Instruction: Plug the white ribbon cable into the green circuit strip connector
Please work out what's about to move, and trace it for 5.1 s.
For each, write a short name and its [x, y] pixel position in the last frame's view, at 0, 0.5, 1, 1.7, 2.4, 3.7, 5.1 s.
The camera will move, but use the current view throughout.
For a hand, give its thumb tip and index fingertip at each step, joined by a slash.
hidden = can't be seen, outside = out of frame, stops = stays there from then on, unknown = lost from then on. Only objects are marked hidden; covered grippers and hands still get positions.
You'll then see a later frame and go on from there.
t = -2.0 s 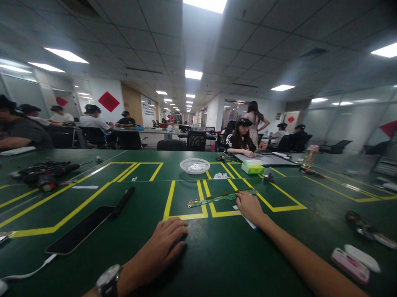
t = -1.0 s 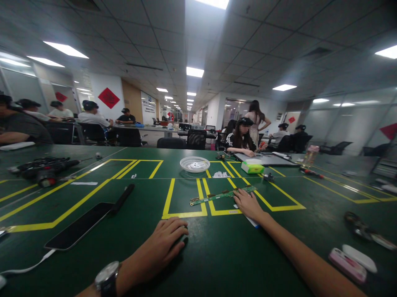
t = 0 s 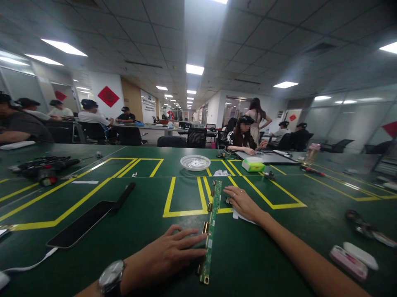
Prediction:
green circuit strip: [213, 221] [207, 226] [192, 227] [193, 236] [195, 241] [196, 243] [217, 199]
white ribbon cable: [242, 216] [242, 216] [242, 216] [239, 216] [219, 240] [217, 238] [236, 209]
left hand: [184, 258]/[209, 254] [185, 264]/[207, 257] [187, 278]/[204, 249] [185, 252]/[198, 232] [182, 262]/[202, 245] [183, 262]/[203, 249] [175, 234]/[189, 220]
right hand: [232, 199]/[223, 191] [232, 199]/[226, 193] [233, 197]/[228, 191] [233, 200]/[231, 203] [212, 221]/[206, 225] [216, 228]/[201, 228] [235, 197]/[232, 195]

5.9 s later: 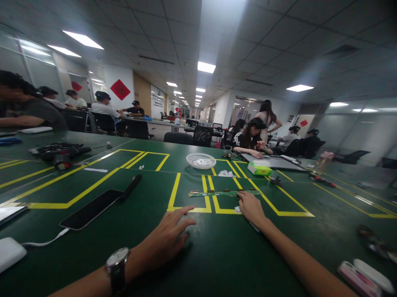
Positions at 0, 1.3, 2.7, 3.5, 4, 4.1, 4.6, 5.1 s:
green circuit strip: [223, 194] [214, 218] [199, 233] [195, 236] [196, 238] stops
white ribbon cable: [241, 211] [241, 211] [241, 215] [225, 235] [221, 243] [221, 243] [220, 245] [224, 245]
left hand: [180, 235]/[196, 225] [186, 242]/[208, 234] [190, 263]/[206, 236] [187, 270]/[204, 241] [187, 287]/[206, 249] [187, 289]/[206, 250] [189, 292]/[207, 251] [189, 287]/[202, 228]
right hand: [241, 199]/[238, 194] [236, 204]/[224, 196] [237, 201]/[234, 199] [220, 217]/[213, 218] [213, 226]/[206, 227] [213, 225]/[206, 226] [213, 227]/[204, 228] [213, 227]/[204, 228]

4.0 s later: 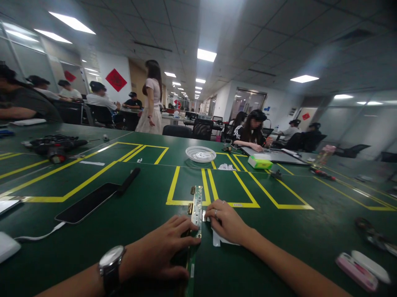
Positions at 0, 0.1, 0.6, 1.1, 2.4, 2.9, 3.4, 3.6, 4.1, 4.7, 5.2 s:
green circuit strip: [195, 231] [196, 231] [196, 233] [197, 233] [197, 228] [229, 190] [229, 189] [230, 189] [214, 206] [199, 229] [194, 233]
white ribbon cable: [221, 238] [221, 238] [221, 240] [225, 241] [237, 248] [258, 219] [259, 222] [259, 222] [259, 222] [230, 232] [228, 233]
left hand: [186, 279]/[205, 242] [186, 280]/[205, 243] [188, 283]/[206, 244] [188, 278]/[202, 221] [180, 211]/[181, 210] [183, 220]/[187, 207] [185, 228]/[192, 215] [186, 230]/[193, 217] [187, 231]/[194, 220] [188, 244]/[203, 233] [185, 248]/[195, 245]
right hand: [213, 219]/[205, 220] [213, 218]/[206, 219] [213, 221]/[204, 221] [212, 220]/[203, 221] [211, 227]/[195, 226] [248, 193]/[245, 189] [246, 192]/[244, 189] [244, 194]/[242, 187] [234, 199]/[226, 192] [218, 205]/[213, 204] [216, 210]/[214, 212]

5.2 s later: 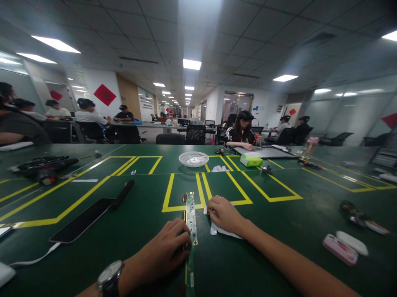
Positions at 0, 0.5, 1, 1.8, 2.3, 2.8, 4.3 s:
green circuit strip: [190, 236] [191, 238] [191, 239] [190, 240] [190, 242] [189, 241] [220, 194]
white ribbon cable: [221, 230] [219, 237] [216, 242] [216, 245] [217, 249] [216, 250] [247, 217]
left hand: [183, 251]/[191, 247] [186, 252]/[196, 232] [187, 252]/[196, 232] [186, 255]/[199, 235] [184, 260]/[198, 239] [187, 254]/[197, 230] [178, 226]/[183, 216]
right hand: [211, 211]/[209, 213] [208, 217]/[206, 221] [204, 222]/[202, 225] [205, 227]/[197, 230] [206, 233]/[196, 235] [206, 232]/[193, 232] [233, 193]/[232, 189]

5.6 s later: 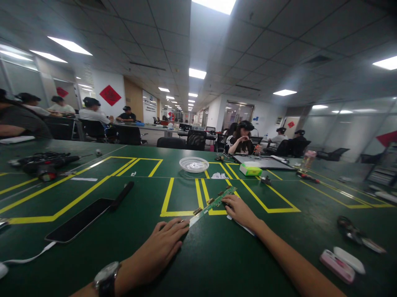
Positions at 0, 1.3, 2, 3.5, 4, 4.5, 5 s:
green circuit strip: [208, 209] [194, 227] [192, 237] [184, 250] [185, 251] [185, 255] [185, 260]
white ribbon cable: [242, 226] [239, 222] [239, 224] [212, 255] [213, 258] [212, 266] [208, 263]
left hand: [180, 242]/[194, 228] [181, 252]/[195, 245] [176, 265]/[201, 245] [183, 265]/[192, 238] [181, 275]/[193, 246] [179, 287]/[195, 255] [182, 254]/[190, 240]
right hand: [227, 207]/[221, 201] [231, 202]/[227, 199] [230, 203]/[227, 199] [202, 232]/[197, 235] [202, 239]/[193, 244] [206, 249]/[192, 253] [206, 253]/[189, 246]

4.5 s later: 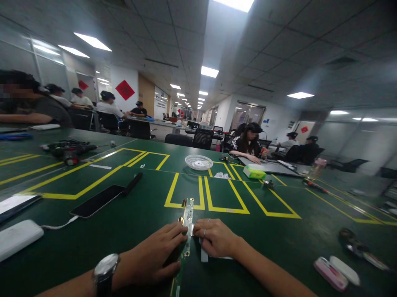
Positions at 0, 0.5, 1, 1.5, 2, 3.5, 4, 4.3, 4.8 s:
green circuit strip: [185, 241] [184, 245] [184, 251] [178, 265] [179, 267] [199, 225] [234, 210] stops
white ribbon cable: [208, 255] [204, 251] [206, 249] [205, 249] [206, 249] [218, 233] [241, 224] stops
left hand: [177, 267]/[193, 242] [182, 240]/[190, 229] [177, 231]/[183, 224] [177, 236]/[183, 230] [176, 238]/[184, 228] [172, 231]/[181, 221] [173, 234]/[181, 222] stops
right hand: [203, 240]/[190, 241] [203, 242]/[189, 234] [204, 236]/[191, 230] [202, 234]/[189, 228] [203, 236]/[186, 227] [216, 220]/[211, 212] [243, 213]/[244, 208] [245, 213]/[246, 206] [244, 213]/[242, 207]

